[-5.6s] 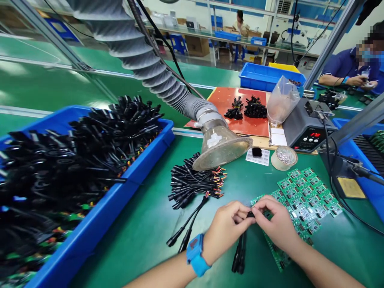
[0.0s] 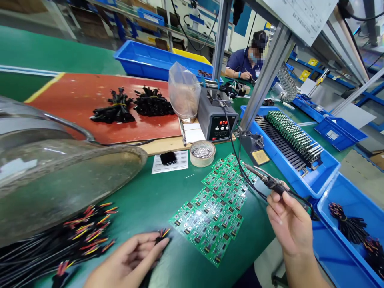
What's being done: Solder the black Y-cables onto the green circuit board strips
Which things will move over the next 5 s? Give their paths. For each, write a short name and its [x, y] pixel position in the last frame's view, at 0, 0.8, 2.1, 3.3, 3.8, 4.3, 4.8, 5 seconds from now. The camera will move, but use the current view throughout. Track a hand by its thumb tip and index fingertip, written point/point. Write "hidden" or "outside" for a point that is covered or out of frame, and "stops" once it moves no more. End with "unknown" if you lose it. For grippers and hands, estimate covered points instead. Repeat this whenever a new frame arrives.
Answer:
black Y-cable: [150, 270] outside outside outside outside outside outside outside
soldering iron with teal collar: [281, 190] [214, 275] [210, 275] [206, 277] [206, 274] [205, 275] [212, 270] [215, 271]
left hand: [168, 243]/[164, 239] [165, 243]/[169, 236] [165, 242]/[169, 234] [165, 243]/[169, 232] [164, 242]/[171, 230] [165, 241]/[171, 229] [165, 240]/[169, 231] [165, 241]/[168, 238]
right hand: [284, 195]/[281, 189] [208, 273]/[200, 264] [206, 276]/[194, 263] [202, 274]/[193, 264] [203, 271]/[193, 262] [202, 272]/[191, 263] [211, 270]/[204, 261] [211, 272]/[207, 265]

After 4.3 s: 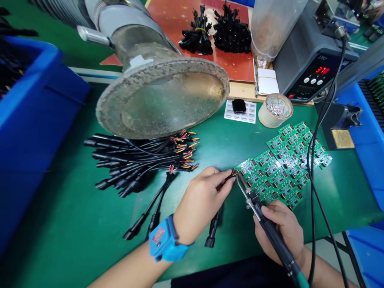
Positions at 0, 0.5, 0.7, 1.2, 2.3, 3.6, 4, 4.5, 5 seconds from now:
black Y-cable: [215, 220] [213, 220] [206, 223] [223, 181] [225, 183] hidden hidden hidden hidden
soldering iron with teal collar: [269, 227] [278, 229] [278, 230] [278, 230] [281, 230] [281, 231] [285, 223] [282, 228] [288, 212]
left hand: [232, 178]/[235, 171] [231, 177]/[234, 171] [231, 178]/[232, 176] [231, 177]/[232, 178] [231, 178]/[231, 179] [234, 180]/[235, 182] stops
right hand: [261, 220]/[260, 212] [271, 224]/[274, 219] [270, 226]/[274, 222] [267, 223]/[270, 219] [269, 226]/[274, 219] [266, 226]/[269, 216] [272, 222]/[278, 214] [267, 224]/[272, 215] [286, 217]/[289, 210]

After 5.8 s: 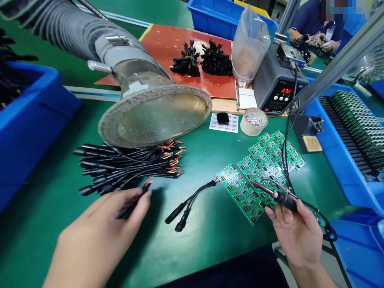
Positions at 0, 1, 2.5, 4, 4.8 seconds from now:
black Y-cable: [133, 203] [222, 237] [224, 238] [221, 195] [220, 194]
soldering iron with teal collar: [283, 198] [254, 207] [251, 213] [260, 239] [258, 239]
left hand: [143, 197]/[146, 194] [231, 216]/[232, 211] [231, 212]/[235, 213] [221, 199]/[222, 193] [220, 198]/[220, 193]
right hand: [297, 203]/[294, 214] [232, 207]/[238, 188] [236, 209]/[232, 196] [257, 238]/[255, 226] [251, 238]/[251, 225]

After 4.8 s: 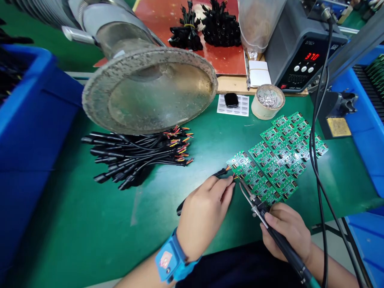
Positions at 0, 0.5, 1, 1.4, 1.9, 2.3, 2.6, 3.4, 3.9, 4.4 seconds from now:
black Y-cable: [231, 182] [231, 182] [231, 181] [232, 181] [232, 180] [232, 180] [232, 180] [182, 210] [182, 211] [223, 177]
soldering iron with teal collar: [273, 230] [272, 229] [271, 228] [271, 228] [272, 227] [275, 226] [270, 226] [270, 226] [271, 225] [278, 219]
green circuit board strip: [252, 176] [252, 176] [252, 176] [252, 176] [252, 176] [252, 176] [252, 176] [252, 176] [252, 176] [244, 174]
left hand: [232, 185]/[232, 180] [232, 186]/[232, 180] [232, 186]/[232, 181] [233, 186]/[232, 179] [233, 187]/[232, 179] [232, 187]/[232, 178] [232, 186]/[232, 176] [232, 185]/[231, 173] [231, 185]/[230, 174] [225, 183]/[222, 174]
right hand: [265, 226]/[265, 217] [266, 226]/[266, 215] [264, 224]/[263, 213] [263, 225]/[263, 213] [265, 223]/[263, 212] [268, 222]/[265, 210] [263, 222]/[263, 211] [263, 222]/[262, 210] [264, 221]/[263, 209] [271, 221]/[271, 211]

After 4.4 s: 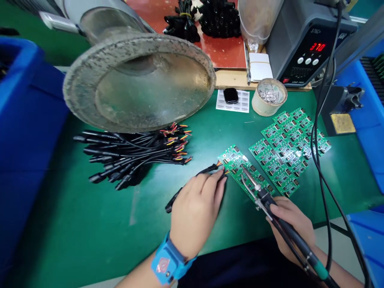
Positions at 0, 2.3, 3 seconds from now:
black Y-cable: [223, 176] [169, 197] [170, 201]
soldering iron with teal collar: [280, 218] [270, 223] [271, 221]
left hand: [225, 182]/[222, 173] [223, 173]/[223, 179] [224, 173]/[222, 178]
right hand: [272, 220]/[272, 211] [255, 218]/[253, 208] [257, 220]/[255, 208]

